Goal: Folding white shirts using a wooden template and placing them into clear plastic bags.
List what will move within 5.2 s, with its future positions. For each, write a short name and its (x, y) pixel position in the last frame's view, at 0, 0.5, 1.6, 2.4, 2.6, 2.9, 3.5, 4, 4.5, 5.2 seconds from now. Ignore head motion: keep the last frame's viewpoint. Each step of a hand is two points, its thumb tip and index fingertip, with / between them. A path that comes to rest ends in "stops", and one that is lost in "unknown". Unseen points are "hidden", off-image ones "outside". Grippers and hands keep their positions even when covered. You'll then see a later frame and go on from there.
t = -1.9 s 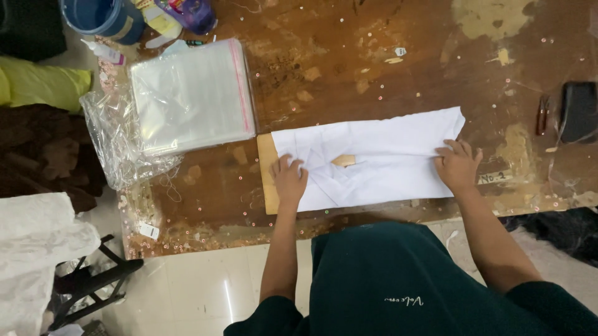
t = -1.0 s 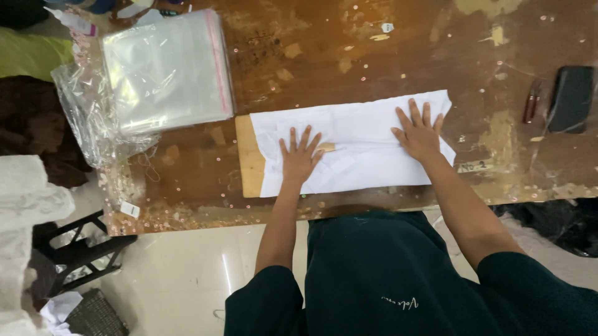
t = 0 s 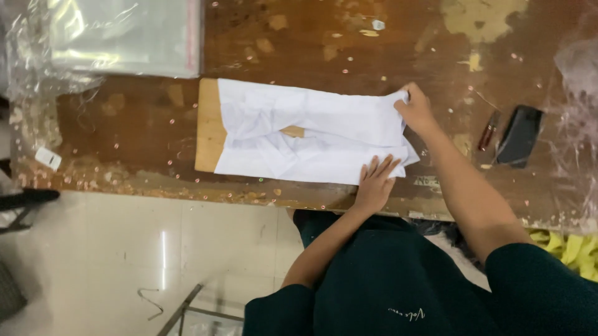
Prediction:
white shirt: (313, 133) (253, 138) (244, 126) (273, 128) (268, 120) (263, 119) (261, 114) (263, 114) (269, 112) (268, 111)
wooden folding board: (252, 129) (252, 129) (275, 127) (285, 128) (280, 121) (277, 120) (277, 121) (276, 116) (279, 113) (286, 121)
left hand: (391, 178)/(395, 158) (217, 174)/(230, 162) (218, 189)/(215, 184) (255, 175)/(250, 175) (250, 166)/(246, 165) (239, 158)/(239, 158) (200, 112)/(190, 107) (247, 161)/(240, 156) (248, 165)/(242, 157) (241, 111)/(240, 91)
right hand: (397, 101)/(399, 89) (230, 87)/(229, 84) (293, 101)/(285, 92) (321, 121)/(331, 115) (317, 111)/(325, 105) (311, 113)/(321, 107) (314, 110)/(323, 105) (315, 111)/(322, 107) (324, 119)/(329, 108) (311, 161)/(313, 160)

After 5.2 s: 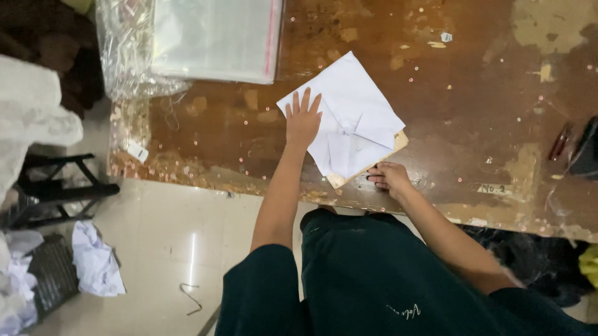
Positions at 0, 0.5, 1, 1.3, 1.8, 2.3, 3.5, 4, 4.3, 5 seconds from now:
white shirt: (344, 116) (343, 111) (358, 136) (358, 138) (365, 153) (369, 133) (405, 140) (444, 167) (456, 177) (411, 181)
wooden folding board: (349, 127) (400, 177) (466, 138) (449, 59) (448, 51) stops
clear plastic bag: hidden hidden hidden hidden hidden hidden (302, 91) (333, 121) (335, 124) (356, 99)
left hand: (319, 115)/(320, 97) (329, 100)/(330, 85) (347, 129)/(350, 112) (334, 151)/(315, 140) (353, 185)/(326, 174) (377, 170)/(374, 148) (332, 166)/(337, 154) (375, 190)/(366, 185) (390, 161)/(386, 145) (388, 139)/(402, 136)
right hand: (379, 165)/(378, 164) (435, 207)/(429, 209) (491, 174)/(488, 163) (448, 123)/(451, 117) (389, 147)/(393, 137) (362, 139)/(367, 137) (400, 145)/(409, 149) (440, 173)/(446, 179) (450, 185)/(454, 192) (417, 194)/(414, 187)

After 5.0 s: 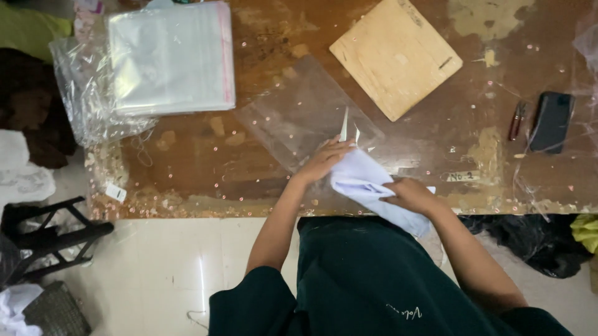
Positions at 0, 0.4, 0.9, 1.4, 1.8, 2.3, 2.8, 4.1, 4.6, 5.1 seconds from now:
white shirt: (377, 189) (351, 157) (312, 137) (319, 150) (320, 151) (316, 144) (325, 132) (312, 125) stops
clear plastic bag: (308, 119) (317, 140) (311, 141) (317, 149) (319, 150) (319, 144) (328, 135) (317, 131) (313, 133) (313, 135)
left hand: (344, 153)/(358, 148) (377, 184)/(386, 169) (380, 209)/(384, 185) (322, 197)/(310, 180) (315, 198)/(301, 185) (315, 171)/(301, 163) (339, 171)/(331, 162) (315, 202)/(312, 192) (297, 191)/(304, 192) (282, 202)/(281, 185)
right hand: (383, 200)/(380, 193) (364, 182)/(368, 174) (315, 166)/(323, 148) (329, 173)/(332, 151) (332, 189)/(336, 162) (353, 163)/(363, 142) (363, 181)/(354, 187) (321, 206)/(320, 204) (352, 194)/(350, 191) (496, 135)/(490, 143)

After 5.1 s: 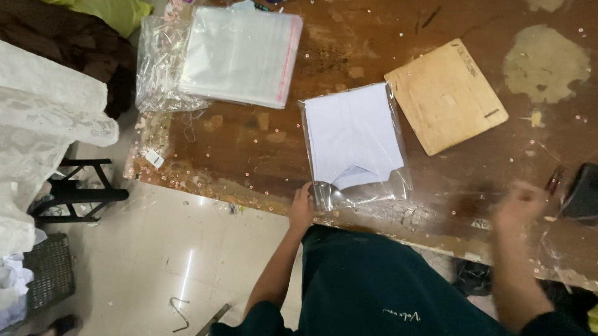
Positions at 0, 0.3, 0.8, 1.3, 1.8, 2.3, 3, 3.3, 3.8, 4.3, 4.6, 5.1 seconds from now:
white shirt: (353, 135) (353, 133) (355, 137) (352, 141) (353, 148) (355, 146) (365, 182) (401, 33) (525, 39) outside stops
clear plastic bag: (355, 145) (355, 141) (356, 139) (353, 141) (353, 148) (355, 146) (365, 182) (401, 33) (525, 39) outside stops
left hand: (309, 200)/(312, 184) (326, 207)/(325, 204) (323, 201)/(321, 198) (321, 197)/(317, 196) (334, 188)/(335, 172) (339, 206)/(339, 182) (367, 219)/(378, 205) (353, 204)/(361, 192) (370, 196)/(377, 187) (403, 216)/(407, 198) (418, 229)/(424, 210) (408, 260)/(421, 255)
right hand: (535, 186)/(527, 192) (390, 196)/(390, 183) (401, 197)/(399, 186) (401, 187)/(402, 187) (386, 184)/(387, 170) (375, 203)/(381, 177) (345, 148)/(351, 137) (427, 44)/(430, 38) (398, 165)/(400, 157) (402, 211)/(402, 194) (415, 223)/(419, 207) (415, 254)/(428, 245)

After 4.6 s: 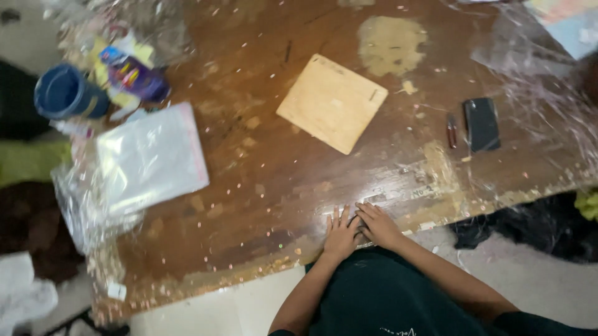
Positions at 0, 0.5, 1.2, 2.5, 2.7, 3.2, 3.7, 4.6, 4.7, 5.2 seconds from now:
white shirt: hidden hidden outside outside outside outside outside (359, 188) (335, 188) (332, 198)
left hand: (361, 235)/(359, 216) (371, 265)/(381, 255) outside outside outside outside outside (280, 275)/(284, 272) (269, 273)/(267, 268) (280, 225)/(270, 213)
right hand: (361, 229)/(357, 212) (374, 257)/(380, 243) outside outside outside outside outside (277, 188)/(267, 179) (268, 212)/(255, 196) (358, 218)/(367, 200)

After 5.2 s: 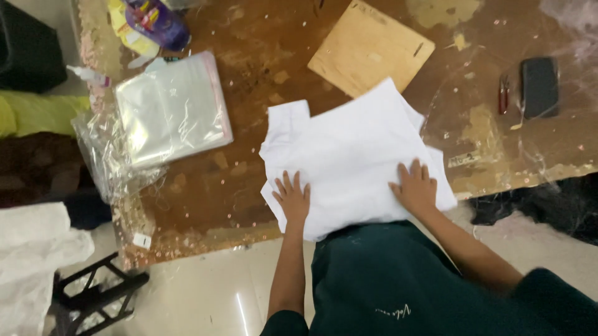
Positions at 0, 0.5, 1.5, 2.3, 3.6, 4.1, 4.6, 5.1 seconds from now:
wooden folding board: (372, 54) (372, 54) (372, 54) (365, 50) (329, 130) (302, 178) (302, 173) (301, 172)
left hand: (307, 185)/(297, 172) (310, 163)/(302, 146) (310, 154)/(299, 138) (309, 154)/(299, 138) (258, 199)/(255, 192) (261, 203)/(252, 195) (262, 197)/(255, 190) (256, 210)/(250, 206)
right hand: (390, 182)/(400, 164) (396, 134)/(401, 126) (454, 27)/(448, 23) (398, 50)/(416, 32) (354, 107)/(351, 99) (297, 160)/(291, 142) (377, 213)/(382, 196) (410, 214)/(424, 207)

